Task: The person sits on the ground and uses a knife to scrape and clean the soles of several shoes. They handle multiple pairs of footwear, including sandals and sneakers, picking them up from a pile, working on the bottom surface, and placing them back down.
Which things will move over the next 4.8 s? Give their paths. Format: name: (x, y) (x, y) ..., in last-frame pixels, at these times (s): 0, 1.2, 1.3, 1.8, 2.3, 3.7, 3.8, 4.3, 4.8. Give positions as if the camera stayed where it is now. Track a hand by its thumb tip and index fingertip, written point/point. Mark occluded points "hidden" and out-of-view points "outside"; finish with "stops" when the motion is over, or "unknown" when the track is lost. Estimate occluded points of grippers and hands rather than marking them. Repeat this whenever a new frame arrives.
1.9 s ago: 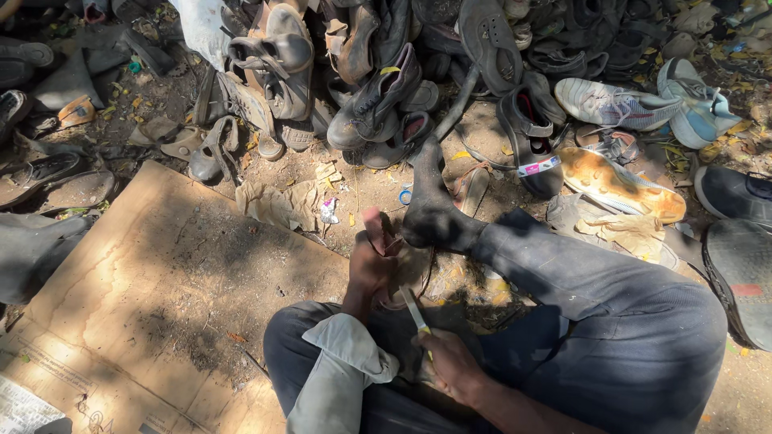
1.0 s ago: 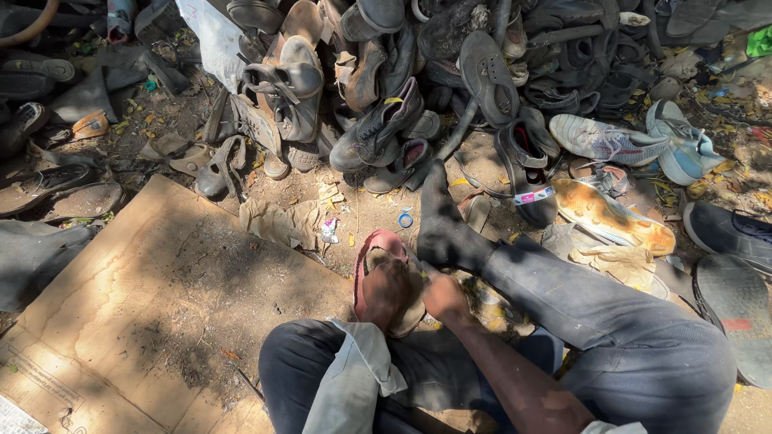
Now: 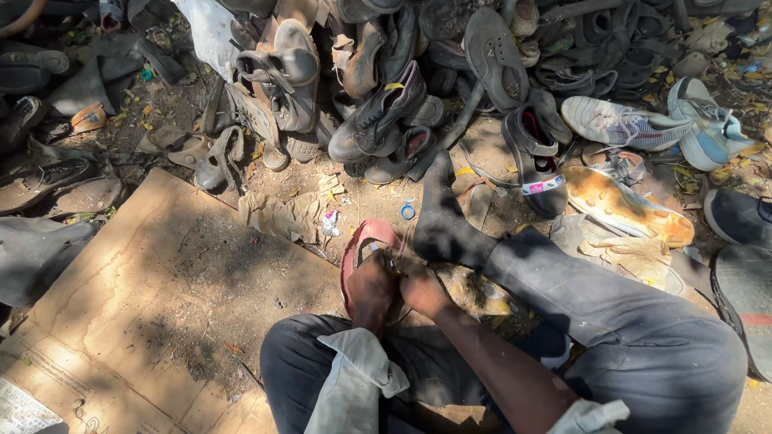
knife with yellow handle: (397, 265) (419, 344) (397, 308) (466, 328) (449, 322) (471, 299) (470, 299) (476, 289) (448, 324)
pink shoe sole: (368, 263) (347, 307) (345, 309) (258, 315) (354, 290) (416, 281) (419, 289) (210, 228) hidden
left hand: (387, 266)/(380, 261) (320, 296)/(320, 289) (327, 301)/(328, 293) (198, 305)/(216, 302) (409, 293)/(401, 280) (413, 294)/(393, 278) (408, 293)/(393, 288) (223, 264)/(228, 251) (499, 202)/(483, 194)
right hand: (405, 290)/(403, 287) (427, 348)/(416, 326) (417, 324)/(406, 304) (484, 345)/(470, 321) (452, 331)/(453, 315) (474, 316)/(475, 291) (474, 315)/(473, 291) (481, 305)/(481, 283) (448, 335)/(455, 331)

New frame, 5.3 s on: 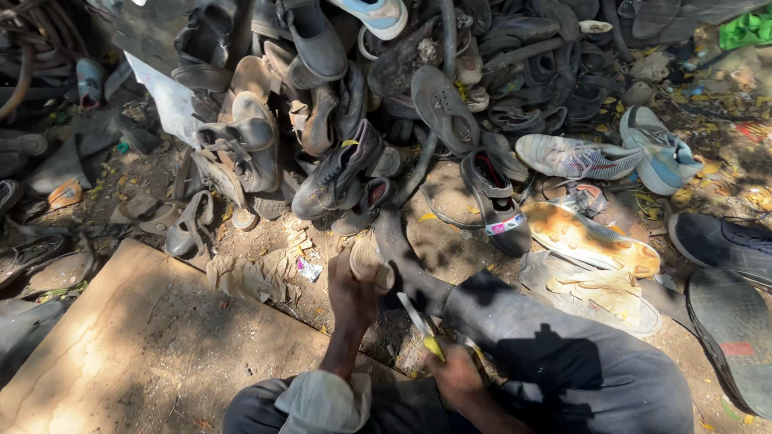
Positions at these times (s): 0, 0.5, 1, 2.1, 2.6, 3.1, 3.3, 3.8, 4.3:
knife with yellow handle: (426, 334) (440, 317) (447, 331) (401, 352) (412, 346) (435, 328) (478, 310) (445, 325) (409, 353)
small tan sandal with pink straps: (372, 263) (408, 320) (425, 338) (417, 369) (418, 365) (424, 353) (434, 361) (427, 343) (407, 347)
left hand: (374, 263)/(364, 249) (381, 361)/(367, 329) (387, 379)/(386, 358) (389, 358)/(386, 353) (388, 350)/(380, 347) (392, 368)/(392, 364) (388, 402)/(393, 390) (399, 375)/(399, 360) (376, 349)/(374, 344)
right hand: (426, 351)/(426, 343) (415, 340)/(422, 339) (430, 359)/(431, 344) (390, 390)/(401, 375) (399, 381)/(408, 371) (422, 349)/(429, 347) (453, 327)/(449, 328) (425, 348)/(420, 348) (396, 379)/(405, 378)

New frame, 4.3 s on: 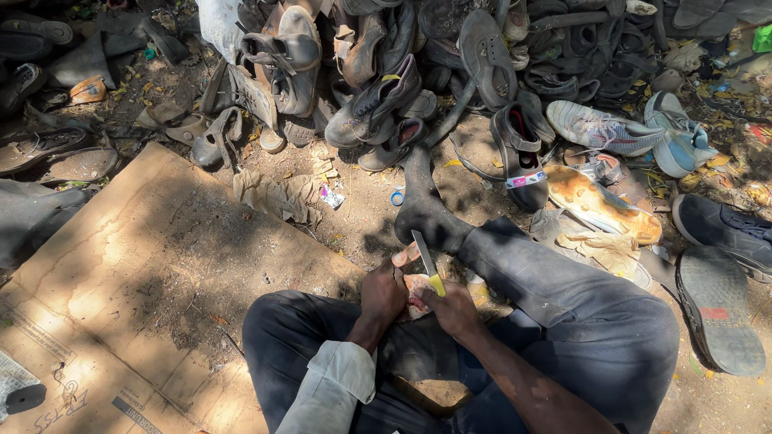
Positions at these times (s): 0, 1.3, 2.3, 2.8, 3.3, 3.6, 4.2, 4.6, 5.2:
knife with yellow handle: (432, 272) (419, 287) (430, 273) (443, 268) (456, 277) (456, 259) (402, 260) (421, 261) (426, 250)
small tan sandal with pink straps: (415, 285) (403, 290) (416, 302) (428, 306) (416, 294) (420, 296) (394, 297) (383, 290) (416, 307)
left hand: (402, 265)/(399, 262) (379, 250)/(376, 256) (392, 246)/(375, 227) (424, 287)/(426, 270) (397, 249)/(398, 246) (400, 264)/(398, 255) (384, 238)/(381, 256) (311, 225)/(321, 244) (390, 230)/(379, 220)
right hand: (418, 292)/(424, 296) (419, 307)/(418, 313) (429, 292)/(430, 296) (432, 292)/(433, 303) (437, 298)/(439, 306) (433, 281)/(443, 289) (393, 282)/(400, 281) (416, 286)/(418, 292) (416, 281)/(417, 279)

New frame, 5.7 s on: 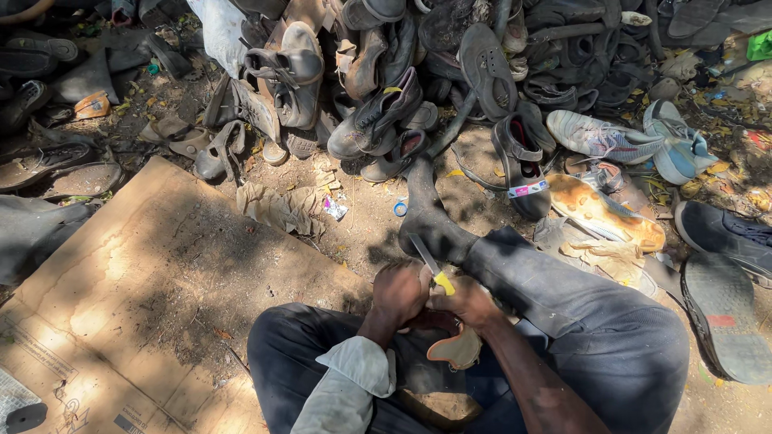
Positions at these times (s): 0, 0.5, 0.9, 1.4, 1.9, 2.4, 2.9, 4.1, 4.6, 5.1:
knife with yellow handle: (437, 271) (413, 303) (451, 278) (433, 266) (412, 277) (441, 266) (440, 260) (446, 273) (466, 275) (486, 233)
small tan sandal with pink straps: (439, 325) (387, 322) (401, 292) (403, 291) (393, 300) (411, 292) (422, 292) (435, 306) (452, 305) hidden
left hand: (430, 270)/(421, 274) (309, 241)/(330, 253) (293, 254)/(318, 254) (361, 237)/(368, 245) (338, 240)/(352, 254) (361, 244)/(373, 250) (394, 260)/(403, 272) (74, 199)/(88, 195) (383, 264)/(379, 272) (395, 264)/(390, 263)
right hand: (432, 300)/(432, 293) (403, 335)/(413, 345) (446, 294)/(470, 291) (427, 287)/(431, 286) (413, 302)/(415, 288) (431, 286)/(441, 283) (425, 286)/(422, 287) (452, 296)/(456, 300) (469, 308)/(477, 299) (665, 291)/(671, 286)

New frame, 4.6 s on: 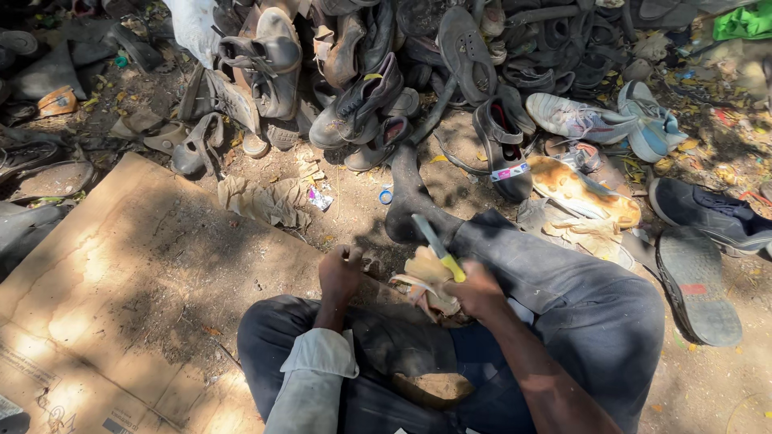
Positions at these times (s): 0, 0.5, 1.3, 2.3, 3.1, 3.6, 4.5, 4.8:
knife with yellow handle: (444, 256) (461, 215) (485, 160) (478, 215) (412, 261) (383, 248) (376, 273) (367, 267)
black shoe with colorful strap: (502, 151) (502, 151) (493, 125) (378, 257) (368, 251) (363, 243) stops
left hand: (362, 249)/(358, 257) (373, 248)/(369, 247) (373, 237)/(367, 241) (380, 269)/(362, 251) (374, 253)/(368, 253) (377, 252)/(371, 251) (371, 238)/(364, 235) (369, 239)/(360, 239)
right hand: (448, 287)/(455, 279) (627, 261)/(633, 256) (498, 165)/(494, 155) (472, 233)/(468, 231) (421, 278)/(428, 270) (393, 265)/(396, 254) (380, 277)/(378, 284) (370, 278)/(371, 284)

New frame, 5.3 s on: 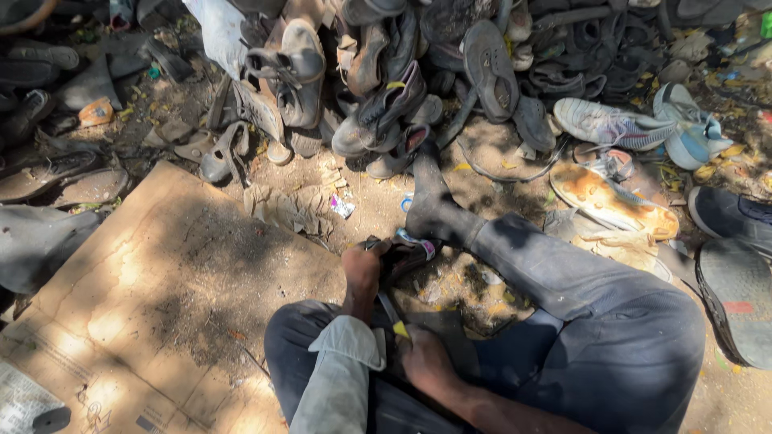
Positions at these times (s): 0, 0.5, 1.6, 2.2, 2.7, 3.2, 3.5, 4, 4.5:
knife with yellow handle: (396, 322) (430, 288) (461, 326) (458, 317) (456, 310) (431, 258) (427, 271) (425, 304) (415, 289)
black shoe with colorful strap: (396, 256) (425, 257) (452, 266) (455, 265) (459, 271) (389, 272) (391, 265) (389, 264) (412, 263)
left hand: (391, 245)/(386, 252) (423, 270)/(412, 272) (451, 254)/(458, 259) (456, 255)/(463, 255) (450, 298)/(450, 292) (423, 249)/(420, 246) (417, 245)/(411, 245) (415, 241)/(414, 238) (389, 270)/(384, 256)
right hand: (397, 327)/(399, 329) (431, 302)/(430, 298) (458, 337)/(463, 331) (439, 314)/(435, 314) (453, 318)/(449, 327) (433, 266)/(439, 262) (428, 286)/(435, 281) (425, 308)/(430, 307) (425, 303)/(430, 312)

